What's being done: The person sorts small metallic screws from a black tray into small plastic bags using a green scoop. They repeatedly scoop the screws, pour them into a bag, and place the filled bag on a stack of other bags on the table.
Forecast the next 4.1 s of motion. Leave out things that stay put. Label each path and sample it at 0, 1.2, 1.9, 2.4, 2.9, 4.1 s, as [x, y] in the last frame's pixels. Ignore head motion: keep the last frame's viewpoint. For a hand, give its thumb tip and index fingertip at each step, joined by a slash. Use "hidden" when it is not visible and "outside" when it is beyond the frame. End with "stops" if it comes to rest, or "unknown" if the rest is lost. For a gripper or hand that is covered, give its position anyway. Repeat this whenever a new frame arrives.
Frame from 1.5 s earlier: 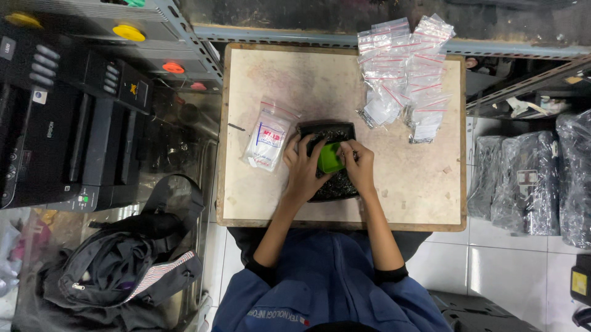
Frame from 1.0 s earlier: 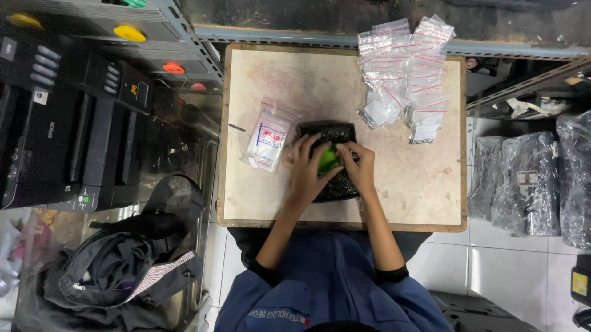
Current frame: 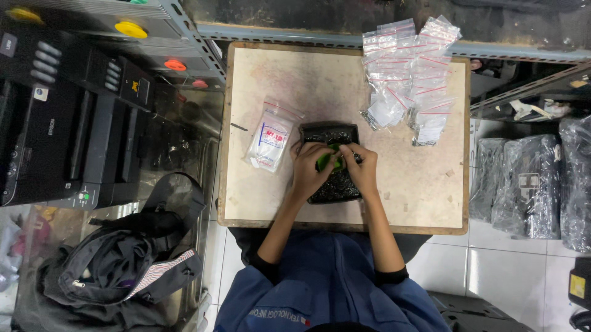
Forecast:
left hand: [333, 157]/[335, 151] [333, 160]/[335, 144] [330, 154]/[334, 145] [330, 154]/[332, 144] [330, 176]/[336, 140] [329, 175]/[336, 140]
right hand: [340, 145]/[335, 156] [335, 151]/[338, 165] [343, 141]/[335, 155] [344, 141]/[336, 149] [343, 155]/[331, 150] [342, 150]/[341, 145]

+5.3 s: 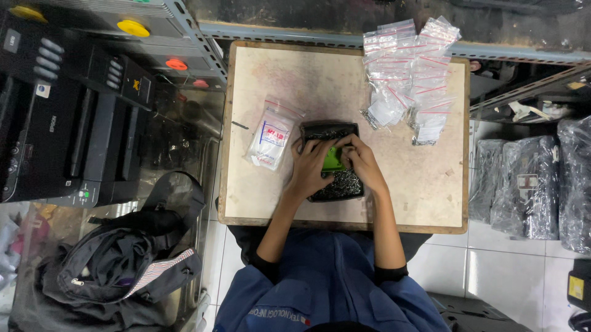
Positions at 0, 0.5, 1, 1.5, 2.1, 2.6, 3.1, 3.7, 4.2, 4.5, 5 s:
right hand: [347, 152]/[336, 147] [349, 146]/[342, 137] [334, 151]/[328, 147] [338, 154]/[339, 149] [349, 147]/[344, 137] [347, 145]/[342, 139] [336, 151]/[337, 152] [349, 150]/[340, 134] [348, 153]/[340, 136] [346, 146]/[340, 140] [338, 148]/[336, 152]

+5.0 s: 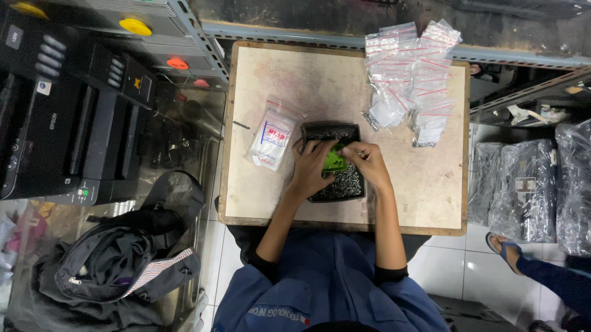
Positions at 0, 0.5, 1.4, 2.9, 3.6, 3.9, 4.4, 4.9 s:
right hand: [339, 149]/[337, 153] [340, 149]/[338, 151] [351, 150]/[345, 133] [347, 145]/[342, 144] [353, 146]/[348, 132] [350, 153]/[346, 135] [347, 151]/[342, 141] [345, 148]/[340, 142]

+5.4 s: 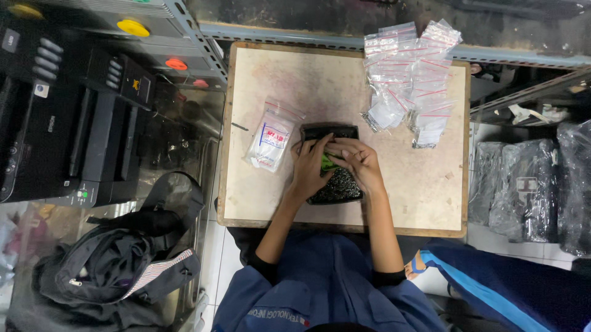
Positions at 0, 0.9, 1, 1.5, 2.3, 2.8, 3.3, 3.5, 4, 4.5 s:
right hand: [341, 151]/[336, 140] [347, 149]/[341, 136] [347, 148]/[340, 134] [345, 152]/[337, 133] [348, 148]/[344, 129] [344, 152]/[338, 131] [325, 185]/[328, 185] [342, 194]/[338, 183] [345, 188]/[342, 182] [344, 177]/[340, 168]

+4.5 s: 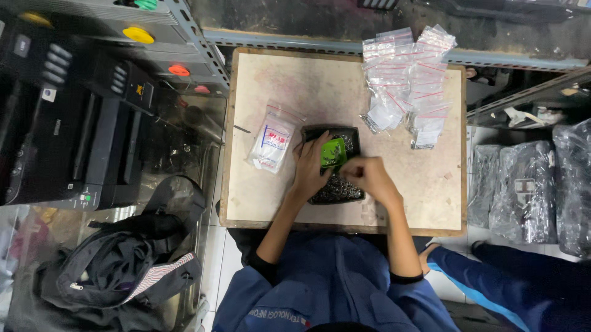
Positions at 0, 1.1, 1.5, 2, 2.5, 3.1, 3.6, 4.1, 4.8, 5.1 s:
right hand: [345, 177]/[341, 169] [341, 158]/[343, 156] [341, 192]/[344, 185] [337, 170]/[334, 161] [343, 148]/[336, 146] [342, 149]/[342, 143] [334, 152]/[337, 148] [337, 150]/[337, 146] [343, 149]/[339, 145] [343, 148]/[340, 144]

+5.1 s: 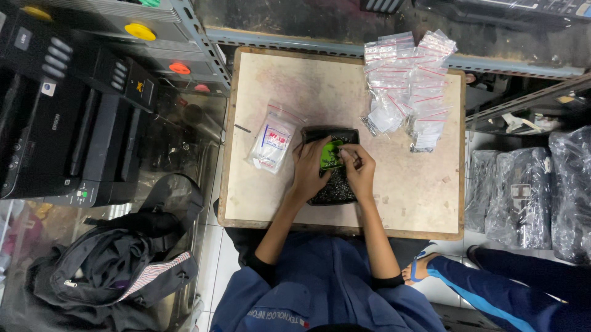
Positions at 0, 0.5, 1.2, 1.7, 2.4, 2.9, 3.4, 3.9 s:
left hand: [329, 169]/[331, 138] [329, 169]/[331, 137] [330, 168]/[330, 138] [330, 168]/[330, 138] [330, 169]/[330, 138] [331, 171]/[330, 138] [333, 173]/[330, 138] [301, 140]/[291, 129]
right hand: [343, 150]/[341, 145] [342, 150]/[341, 146] [340, 151]/[340, 148] [344, 150]/[344, 147] [339, 152]/[340, 149] [340, 153]/[339, 147] [342, 154]/[339, 157] [353, 146]/[344, 154]

